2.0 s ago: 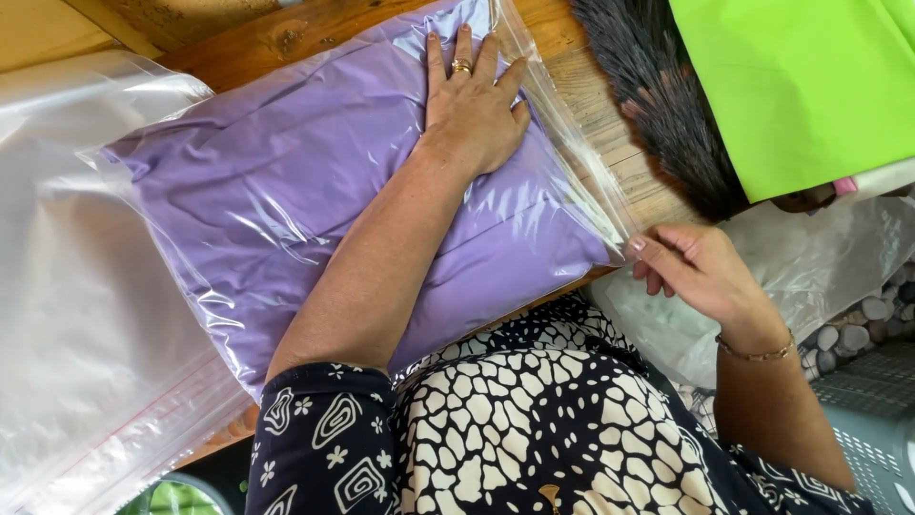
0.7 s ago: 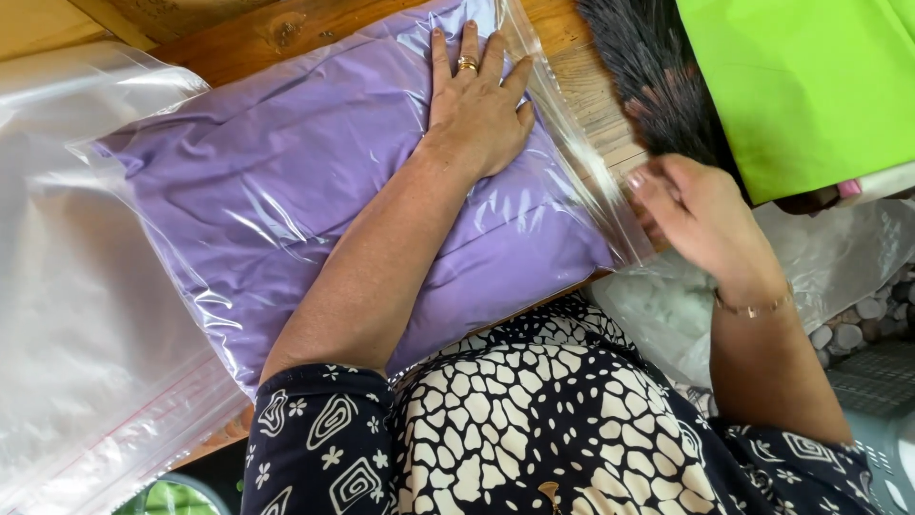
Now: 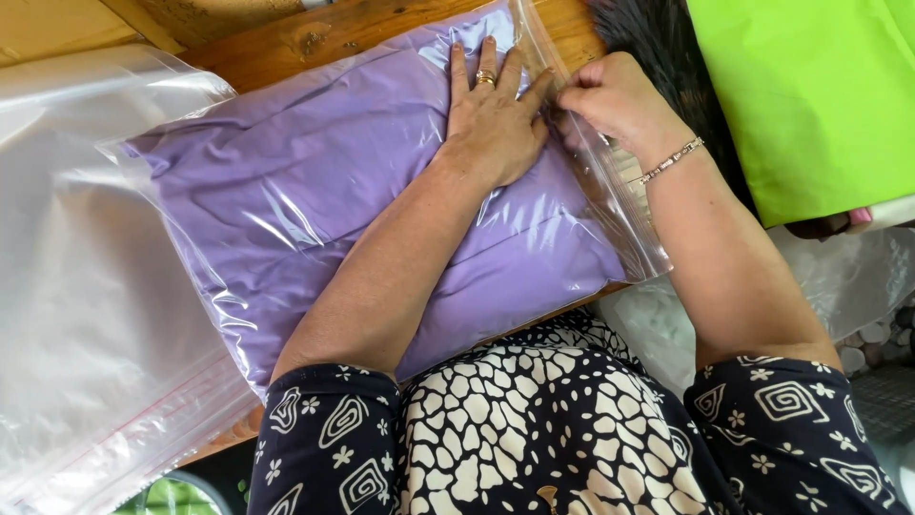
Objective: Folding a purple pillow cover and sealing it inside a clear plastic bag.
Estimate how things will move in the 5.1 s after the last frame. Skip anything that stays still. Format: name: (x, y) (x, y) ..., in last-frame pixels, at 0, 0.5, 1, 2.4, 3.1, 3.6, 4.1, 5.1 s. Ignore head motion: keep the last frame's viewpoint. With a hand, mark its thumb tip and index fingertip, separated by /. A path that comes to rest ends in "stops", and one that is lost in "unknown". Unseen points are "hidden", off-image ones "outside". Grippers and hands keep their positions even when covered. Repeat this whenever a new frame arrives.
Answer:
right hand: (560, 102)/(562, 116) (570, 137)/(570, 151) (596, 195)/(598, 197) (614, 231)/(630, 249) (617, 228)/(628, 245) (624, 259)/(634, 284) (598, 216)/(623, 234) (582, 179)/(595, 183)

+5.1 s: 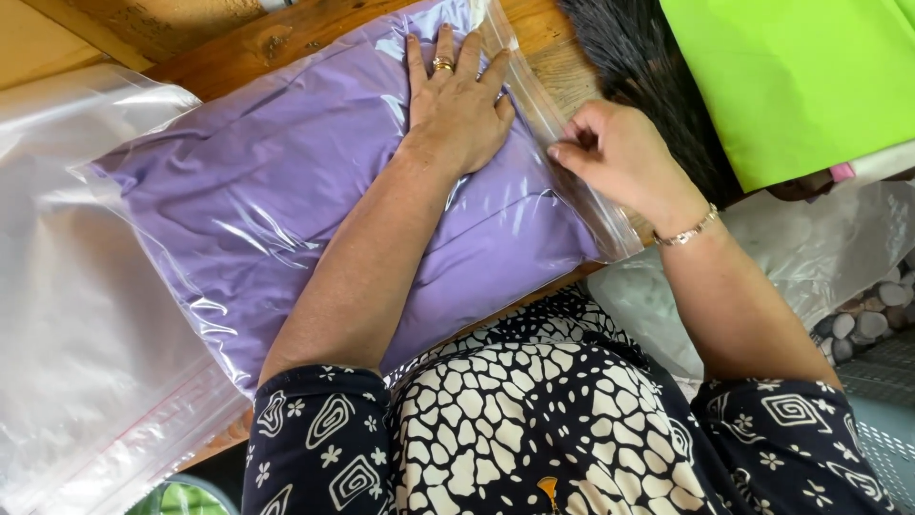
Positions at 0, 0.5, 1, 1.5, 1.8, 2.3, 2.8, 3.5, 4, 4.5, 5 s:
left hand: (509, 94)/(505, 51) (510, 97)/(507, 54) (509, 96)/(510, 53) (506, 94)/(505, 50) (504, 95)/(504, 50) (507, 93)/(501, 49) (508, 91)/(503, 48) (508, 92)/(503, 46) (506, 91)/(501, 47) (508, 90)/(502, 46) (559, 72)/(541, 77)
right hand: (555, 161)/(568, 163) (570, 175)/(585, 187) (553, 149)/(565, 163) (538, 121)/(559, 139) (555, 169)/(569, 171) (554, 163)/(579, 171) (567, 167)/(577, 167) (562, 169)/(569, 177) (562, 167)/(577, 178) (582, 176)/(588, 195) (563, 191)/(575, 191)

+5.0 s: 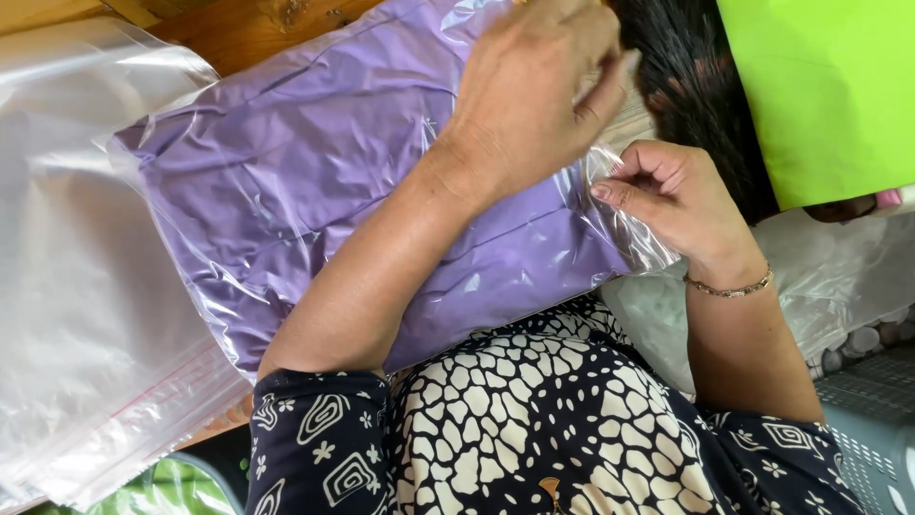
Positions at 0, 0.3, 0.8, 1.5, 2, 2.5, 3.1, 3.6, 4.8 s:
left hand: (613, 67)/(593, 71) (605, 134)/(555, 134) (601, 110)/(590, 118) (568, 155)/(583, 156) (572, 166)/(596, 139) (573, 161)/(597, 136) (577, 167)/(598, 135) (571, 161)/(597, 137) (572, 159)/(594, 141)
right hand: (594, 193)/(607, 194) (587, 194)/(604, 193) (637, 177)/(637, 153) (643, 203)/(644, 202) (644, 211)/(647, 203) (642, 212)/(615, 179) (637, 222)/(614, 177) (631, 193)/(614, 162) (619, 172)/(610, 155)

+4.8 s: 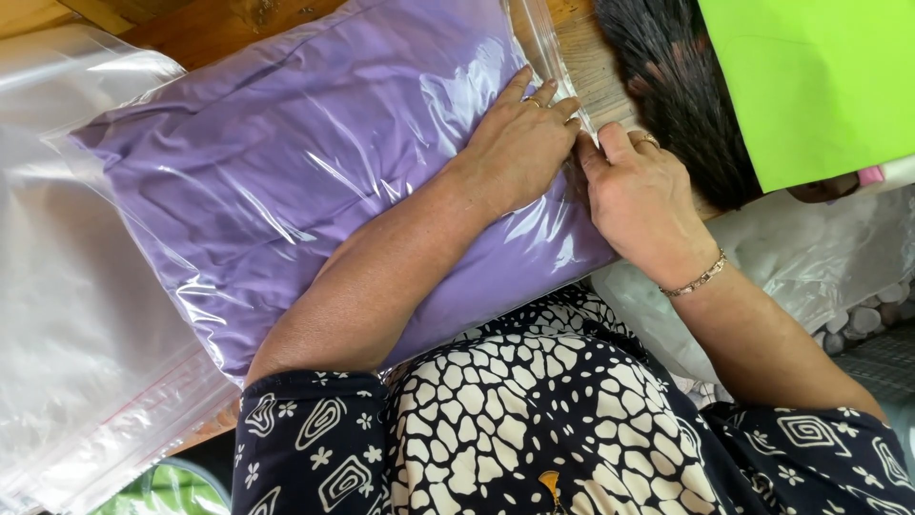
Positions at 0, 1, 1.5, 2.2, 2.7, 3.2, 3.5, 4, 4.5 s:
clear zip bag with purple pillow cover: (350, 172) (348, 174) (349, 167) (356, 170) (362, 174) (363, 190) (360, 198) stops
left hand: (551, 149)/(573, 130) (560, 150)/(573, 125) (568, 140)/(567, 138) (597, 84)/(582, 13) (527, 87)/(491, 31) (509, 45)/(470, 9) outside outside outside
right hand: (596, 160)/(586, 143) (662, 274)/(631, 226) (674, 226)/(675, 197) (551, 98)/(568, 71) outside (506, 23)/(515, 23) (498, 68)/(508, 70) (485, 79)/(471, 44) (491, 11)/(489, 28)

